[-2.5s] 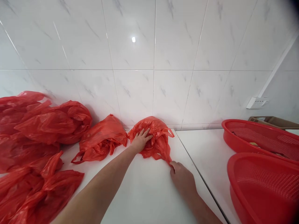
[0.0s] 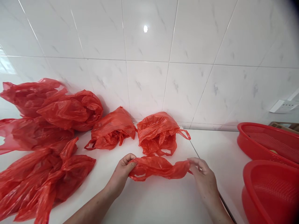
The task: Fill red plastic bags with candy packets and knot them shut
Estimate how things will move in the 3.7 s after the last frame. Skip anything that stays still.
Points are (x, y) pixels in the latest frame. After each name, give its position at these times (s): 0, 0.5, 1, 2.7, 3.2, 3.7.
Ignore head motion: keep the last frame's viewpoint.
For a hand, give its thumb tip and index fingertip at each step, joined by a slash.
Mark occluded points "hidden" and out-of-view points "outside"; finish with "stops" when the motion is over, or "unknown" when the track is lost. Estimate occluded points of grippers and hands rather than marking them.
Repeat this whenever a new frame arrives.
red plastic bag: (159, 167) (169, 166) (161, 174) (168, 181) (165, 188) (168, 193)
left hand: (138, 160)/(135, 164) (135, 156)/(133, 162) (142, 162)/(140, 170) (167, 207)/(175, 216) unknown
right hand: (190, 163)/(189, 161) (204, 175)/(207, 162) (162, 184)/(155, 178) unknown

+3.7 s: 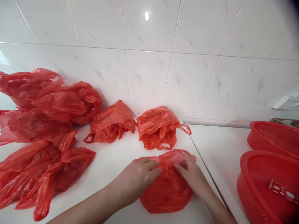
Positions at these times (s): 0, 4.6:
red plastic bag: (167, 185) (158, 175)
left hand: (157, 184)/(162, 184) (135, 166)/(135, 154)
right hand: (178, 163)/(178, 152) (218, 161)/(215, 162)

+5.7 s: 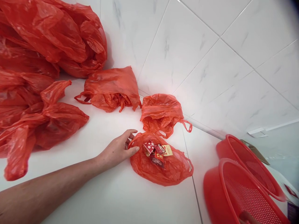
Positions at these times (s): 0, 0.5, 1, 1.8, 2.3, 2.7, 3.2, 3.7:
red plastic bag: (160, 163) (160, 164) (161, 163) (159, 164) (160, 162) (161, 163) (157, 162) (172, 149)
handful of candy packets: (157, 152) (157, 152) (157, 152) (157, 152) (157, 152) (157, 152) (157, 152) (168, 143)
handful of candy packets: hidden hidden hidden (153, 163) (153, 163) (153, 163) (153, 163) (174, 156)
left hand: (138, 146)/(138, 134) (138, 147)/(138, 134) (139, 146)/(138, 134) (138, 146)/(138, 134) (140, 145)/(138, 133) (141, 146)/(138, 134) (138, 147)/(138, 134) (155, 123)/(153, 121)

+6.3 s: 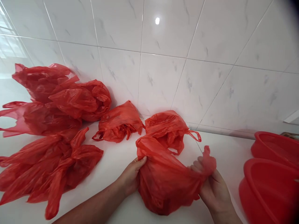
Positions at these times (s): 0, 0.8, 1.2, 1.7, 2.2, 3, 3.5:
red plastic bag: (167, 180) (167, 195) (172, 194) (170, 199) (171, 196) (171, 209) (175, 207)
left hand: (148, 155)/(152, 155) (165, 183)/(160, 180) (171, 199)/(168, 167) (160, 178)/(160, 185) (162, 183)/(163, 184) (165, 196)/(163, 197) (168, 196)/(165, 199)
right hand: (205, 161)/(204, 167) (168, 200)/(163, 176) (172, 179)/(172, 176) (194, 184)/(168, 167) (172, 195)/(174, 184) (181, 187)/(168, 176) (182, 177)/(183, 176)

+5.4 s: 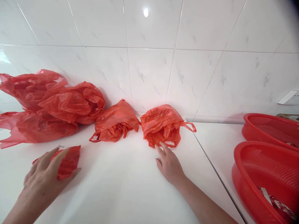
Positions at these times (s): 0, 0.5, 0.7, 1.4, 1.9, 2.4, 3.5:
red plastic bag: (64, 162) (56, 171) stops
red plastic bag: hidden (158, 151) (160, 160) (169, 191) (178, 198) (179, 176) (172, 161)
left hand: (76, 163)/(71, 148) (158, 148)/(161, 139) (164, 139)/(163, 128) (156, 171)/(159, 157) (144, 150)/(144, 153) (160, 177)/(166, 177) (183, 205)/(202, 215)
right hand: (160, 158)/(156, 146) (157, 157)/(156, 156) (165, 178)/(162, 183) (181, 173)/(183, 185) (202, 156)/(202, 163) (202, 158)/(200, 160) (179, 177)/(171, 174)

